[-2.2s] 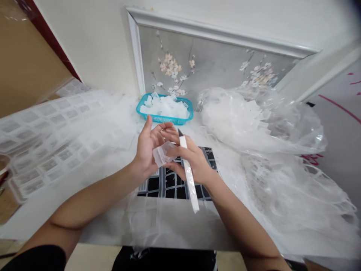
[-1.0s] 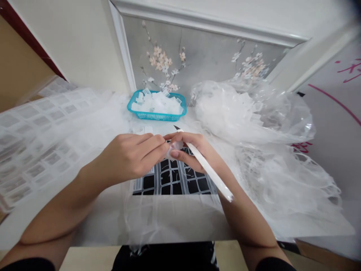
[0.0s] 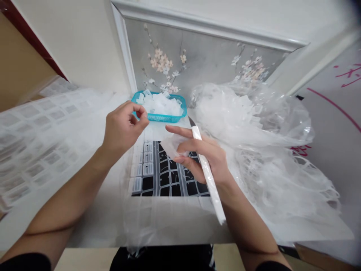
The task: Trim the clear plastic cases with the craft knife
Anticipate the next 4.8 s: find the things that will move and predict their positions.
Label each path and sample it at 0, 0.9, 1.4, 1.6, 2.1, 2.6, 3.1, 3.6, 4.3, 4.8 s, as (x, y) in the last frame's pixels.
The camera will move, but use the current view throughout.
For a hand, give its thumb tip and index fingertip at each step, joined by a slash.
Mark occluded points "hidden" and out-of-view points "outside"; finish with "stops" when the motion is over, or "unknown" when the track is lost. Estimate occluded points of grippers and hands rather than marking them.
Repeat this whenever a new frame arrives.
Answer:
white craft knife: (206, 169) (176, 102) (178, 192) (168, 197) (165, 195) (165, 194) (179, 175) (178, 173) (176, 171) (233, 167)
clear plastic case: hidden hidden hidden hidden hidden hidden (127, 160) (127, 153) (127, 144) (155, 123)
clear plastic case: hidden hidden hidden hidden hidden hidden hidden hidden (129, 139) (170, 112)
left hand: (149, 115)/(148, 118) (155, 148)/(166, 151) (139, 164)/(145, 170) (134, 179)/(140, 184) (133, 192)/(140, 190) (132, 185)/(132, 185) (136, 157)/(139, 157) (149, 178)/(155, 174) (131, 131)/(130, 136) (159, 95)/(178, 105)
right hand: (176, 156)/(177, 157) (171, 97)/(176, 93) (152, 187)/(159, 190) (143, 195)/(150, 198) (144, 196)/(147, 198) (145, 197)/(148, 198) (158, 178)/(163, 178) (158, 176)/(163, 177) (157, 178)/(161, 178) (197, 138)/(194, 115)

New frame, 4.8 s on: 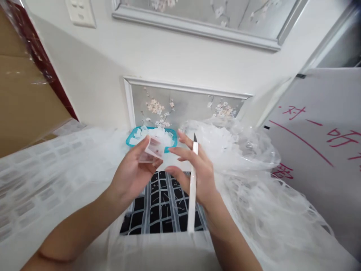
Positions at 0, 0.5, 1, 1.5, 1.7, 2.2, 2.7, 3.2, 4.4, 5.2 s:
white craft knife: (193, 183) (195, 178) (188, 179) (180, 182) (180, 178) (137, 138) (165, 177) (158, 208) (162, 204) (167, 190)
clear plastic case: (146, 156) (155, 155) (156, 159) (156, 161) (161, 155) hidden hidden hidden hidden hidden
clear plastic case: (156, 148) (172, 155) (168, 154) (167, 159) (167, 152) hidden hidden hidden hidden hidden
clear plastic case: hidden hidden hidden hidden hidden hidden hidden hidden (102, 163) (111, 169)
left hand: (149, 139)/(162, 143) (156, 139)/(163, 143) (152, 139)/(169, 145) (154, 140)/(170, 144) (152, 140)/(162, 143) (67, 120)/(76, 122) (105, 145)/(104, 151) (125, 216)/(133, 208) (99, 159)/(98, 160) (143, 194)/(147, 193)
right hand: (171, 165)/(168, 150) (178, 162)/(173, 160) (172, 162)/(167, 159) (165, 165)/(164, 165) (171, 159)/(169, 159) (139, 130)/(140, 130) (145, 175)/(148, 177) (137, 210)/(143, 212) (143, 209)/(149, 209) (151, 193)/(154, 194)

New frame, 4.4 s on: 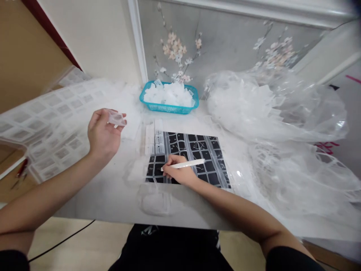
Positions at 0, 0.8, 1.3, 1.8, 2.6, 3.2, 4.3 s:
white craft knife: (184, 164) (188, 152) (188, 153) (220, 144) (239, 148) (250, 151) (239, 159)
clear plastic case: (117, 118) (128, 126) (133, 131) (168, 134) hidden hidden hidden
clear plastic case: hidden hidden (138, 120) (183, 120) (208, 123) (211, 124) (195, 124)
left hand: (112, 113)/(112, 115) (163, 153)/(166, 152) (136, 113)/(137, 117) (181, 106)/(191, 115) (193, 132)/(205, 132) (166, 91)/(169, 92) (172, 112)/(177, 113)
right hand: (165, 166)/(170, 166) (171, 153)/(175, 154) (171, 153)/(175, 154) (190, 134)/(188, 126) (205, 128)/(203, 127) (215, 129)/(214, 136) (207, 138)/(204, 142)

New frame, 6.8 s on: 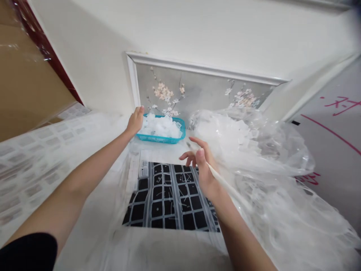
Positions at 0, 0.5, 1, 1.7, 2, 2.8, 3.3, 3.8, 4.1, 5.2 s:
white craft knife: (217, 176) (161, 188) (156, 188) (167, 175) (167, 175) (184, 181) (205, 185) (208, 187) (210, 188) (203, 191)
clear plastic case: hidden hidden hidden hidden hidden (147, 165) (146, 159) (145, 152) (144, 147) (148, 151)
clear plastic case: hidden hidden hidden hidden hidden (158, 156) (184, 162) (178, 166) (179, 164) (172, 166)
left hand: (145, 107)/(147, 113) (128, 192)/(136, 185) (127, 180)/(130, 179) (142, 176)/(146, 171) (143, 178)/(144, 176) (154, 146)/(160, 152) (168, 160)/(173, 152) (168, 176)/(177, 177) (158, 145)/(161, 143) (161, 166)/(165, 167)
right hand: (192, 151)/(185, 144) (141, 189)/(148, 190) (138, 189)/(145, 192) (150, 176)/(155, 178) (150, 177)/(155, 178) (161, 173)/(160, 163) (178, 172)/(179, 171) (177, 172)/(175, 175) (182, 170)/(179, 176) (178, 171)/(174, 177)

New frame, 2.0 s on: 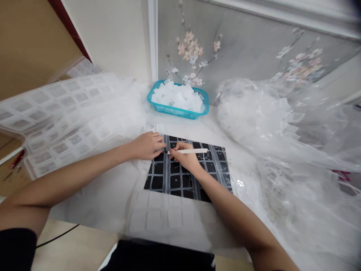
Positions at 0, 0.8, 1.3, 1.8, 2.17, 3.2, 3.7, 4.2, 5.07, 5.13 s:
white craft knife: (188, 151) (232, 164) (269, 174) (268, 176) (279, 180) (266, 181) (285, 183) (286, 181) (241, 164) (244, 163)
clear plastic case: hidden (183, 140) (183, 132) (183, 123) (183, 116) (184, 122) (184, 124) (198, 136) (212, 130) (216, 128)
clear plastic case: hidden (197, 130) (238, 141) (222, 145) (231, 143) (217, 144) (239, 141) (239, 139) (220, 129) (224, 126)
left hand: (163, 151)/(164, 149) (194, 116)/(198, 126) (213, 137)/(230, 126) (204, 154)/(220, 157) (200, 115)/(205, 113) (200, 142)/(206, 144) (199, 121)/(190, 125) (217, 115)/(216, 135) (224, 127)/(224, 121) (228, 134)/(224, 119)
right hand: (171, 151)/(176, 153) (200, 151)/(200, 139) (228, 152)/(231, 152) (225, 153)/(220, 156) (236, 151)/(229, 158) (227, 152)/(222, 158) (250, 155)/(239, 158) (244, 156)/(236, 150) (221, 141)/(215, 139) (224, 138)/(217, 135)

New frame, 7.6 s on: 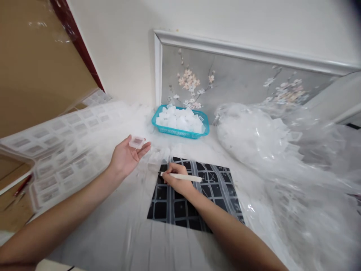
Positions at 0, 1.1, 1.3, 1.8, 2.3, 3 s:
white craft knife: (182, 177) (191, 167) (192, 167) (189, 165) (203, 167) (287, 200)
clear plastic case: (137, 142) hidden hidden hidden (157, 144) (216, 153)
clear plastic case: hidden hidden hidden hidden (165, 133) (238, 149)
left hand: (135, 136)/(139, 137) (166, 164)/(173, 161) (165, 164)/(173, 161) (166, 159)/(170, 159) (160, 127)/(162, 127) (233, 136)/(231, 139)
right hand: (166, 173)/(170, 175) (175, 166)/(179, 167) (175, 166)/(180, 166) (174, 165)/(178, 165) (184, 158)/(186, 157) (248, 166)/(241, 161)

